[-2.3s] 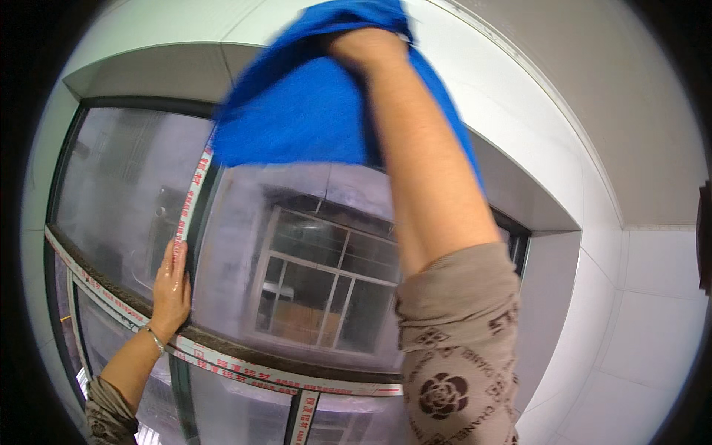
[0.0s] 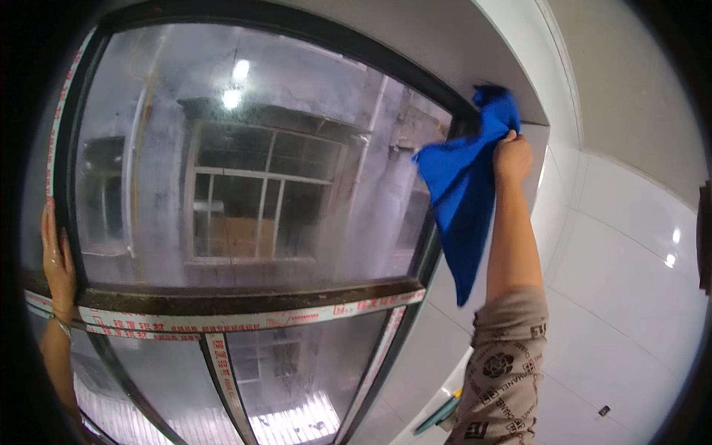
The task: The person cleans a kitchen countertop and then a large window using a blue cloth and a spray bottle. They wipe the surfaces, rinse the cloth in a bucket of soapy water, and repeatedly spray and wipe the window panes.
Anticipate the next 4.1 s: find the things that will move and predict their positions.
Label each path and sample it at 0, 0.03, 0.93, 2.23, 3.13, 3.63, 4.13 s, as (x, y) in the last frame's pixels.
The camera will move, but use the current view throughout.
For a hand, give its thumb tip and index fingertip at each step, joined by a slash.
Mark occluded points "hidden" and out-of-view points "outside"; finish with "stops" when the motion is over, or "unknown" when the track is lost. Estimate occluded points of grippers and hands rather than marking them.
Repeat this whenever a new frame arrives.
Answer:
blue cleaning cloth: (467, 184) (472, 163) (482, 142) (323, 75) (189, 94) hidden outside
left hand: (65, 233)/(62, 206) (69, 232)/(66, 205) (73, 228)/(69, 199) (82, 234)/(72, 198) (89, 234)/(82, 202) (85, 236)/(77, 203) (88, 242)/(78, 207)
right hand: (514, 131)/(514, 135) (517, 124)/(513, 124) (512, 94)/(514, 97) (246, 32)/(252, 39) (211, 2)/(222, 9) unknown

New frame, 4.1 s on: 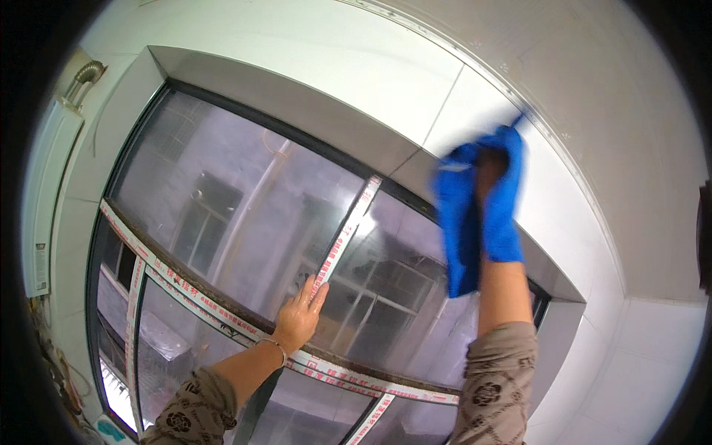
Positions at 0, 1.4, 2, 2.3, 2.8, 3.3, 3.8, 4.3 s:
blue cleaning cloth: (469, 200) (440, 120) (415, 159) (528, 211) (565, 183) (335, 67) (505, 110) (331, 88)
left hand: (314, 308)/(325, 286) (323, 316)/(336, 295) (324, 317)/(341, 298) (316, 317)/(332, 300) (326, 320)/(344, 305) (327, 324)/(350, 310) (332, 332)/(349, 325) (334, 326)/(345, 319)
right hand: (495, 146)/(485, 136) (400, 78)/(418, 68) (406, 117)/(424, 113) (511, 180)/(513, 174) (534, 127)/(542, 135) (295, 65)/(315, 55) (454, 61)/(465, 68) (309, 72)/(311, 63)

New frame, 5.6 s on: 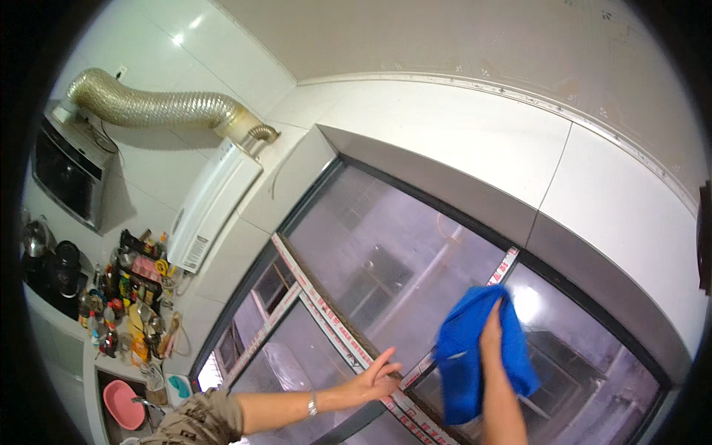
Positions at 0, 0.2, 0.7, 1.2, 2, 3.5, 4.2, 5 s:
blue cleaning cloth: (473, 347) (315, 398) hidden (277, 81) (215, 370) outside outside (586, 436)
left hand: (381, 381)/(382, 352) (308, 402)/(317, 395) unknown
right hand: (468, 303)/(470, 291) (325, 390)/(318, 386) (377, 333)/(376, 324) (398, 336)/(398, 330) (362, 367)/(361, 360) outside outside (578, 420)/(596, 411)

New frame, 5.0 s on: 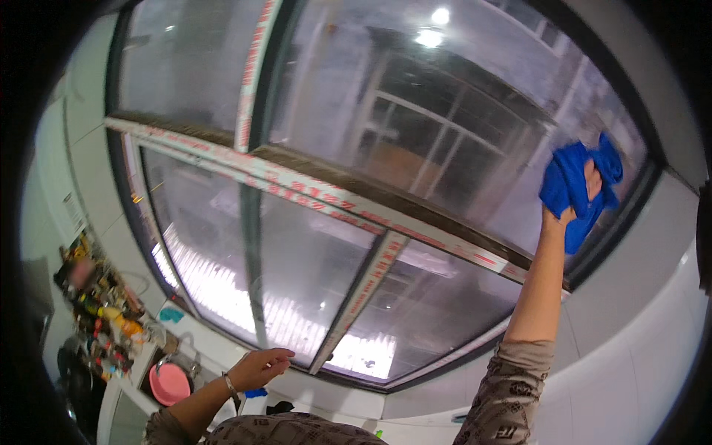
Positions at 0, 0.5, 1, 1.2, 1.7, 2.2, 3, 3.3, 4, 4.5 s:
blue cleaning cloth: (576, 189) (234, 184) (235, 403) (252, 404) (276, 429) (270, 425) (253, 404) (244, 408) (281, 393) (263, 386)
spray bottle with green trigger: (378, 436) (378, 436) (378, 436) (378, 436) (372, 433) (336, 412) (234, 366) (225, 361) (331, 364) (557, 401)
left hand: (288, 366)/(293, 355) (205, 342)/(221, 332) (224, 390)/(232, 390) (245, 393)/(250, 395) (273, 427)/(275, 422) (277, 403)/(277, 403) (252, 380)/(275, 371) (230, 368)/(257, 370) (293, 347)/(320, 359) (269, 358)/(279, 362)
right hand: (557, 159)/(581, 153) (219, 194)/(223, 174) (284, 416)/(289, 411) (328, 435)/(331, 436) (370, 439)/(377, 442) (337, 424)/(347, 423) (231, 322)/(248, 317) (233, 294)/(230, 301) (338, 362)/(358, 283) (597, 355)/(600, 334)

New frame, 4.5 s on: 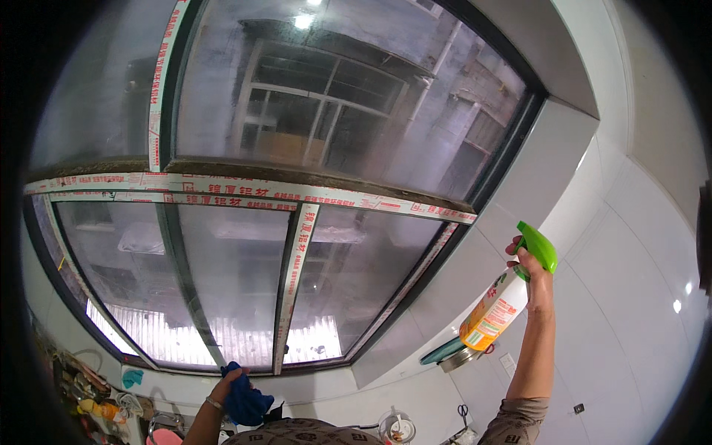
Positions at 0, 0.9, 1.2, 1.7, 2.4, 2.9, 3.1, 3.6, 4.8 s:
blue cleaning cloth: (246, 400) (239, 403) (230, 407) (237, 409) (222, 422) (230, 414) (228, 416) (221, 399) (212, 436)
spray bottle with green trigger: (503, 298) (505, 294) (494, 298) (388, 298) (344, 290) (469, 300) (476, 303) (500, 226) (367, 365)
left hand: (237, 370)/(247, 371) (226, 376)/(233, 380) (215, 382)/(218, 387) (221, 388)/(226, 392) (202, 403)/(210, 407) (211, 392)/(217, 398) (209, 396)/(215, 400) (214, 378)/(224, 382) (195, 413)/(201, 419)
right hand: (521, 253)/(517, 237) (521, 249)/(523, 238) (506, 254)/(508, 241) (387, 257)/(378, 223) (348, 241)/(342, 205) (481, 253)/(479, 231) (487, 255)/(486, 244) (526, 167)/(522, 147) (375, 349)/(383, 340)

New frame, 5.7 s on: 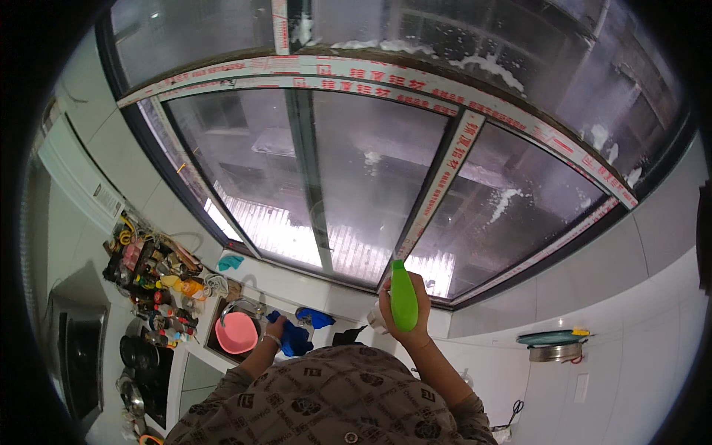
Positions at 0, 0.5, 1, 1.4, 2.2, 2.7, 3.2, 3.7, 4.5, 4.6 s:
blue cleaning cloth: (293, 337) (285, 351) (306, 360) (328, 360) (432, 322) (643, 177) (451, 59) (634, 187) (356, 51) (406, 65)
spray bottle with green trigger: (393, 306) (360, 312) (406, 368) (423, 362) (429, 357) (435, 352) (435, 352) (435, 352) hidden hidden
left hand: (285, 315)/(283, 317) (277, 330)/(275, 332) (300, 341)/(298, 339) (326, 345)/(322, 344) (405, 317)/(413, 289) (329, 288)/(335, 285) (397, 267)/(406, 261) (307, 287)/(312, 285) (291, 288)/(298, 286) (285, 295)/(291, 294)
right hand: (387, 293)/(396, 277) (358, 310)/(362, 290) (417, 353)/(423, 356) (425, 354)/(431, 359) (446, 322)/(435, 318) (640, 171)/(642, 170) (434, 91)/(434, 58) (632, 180)/(633, 172) (359, 59)/(370, 52) (420, 64)/(431, 64)

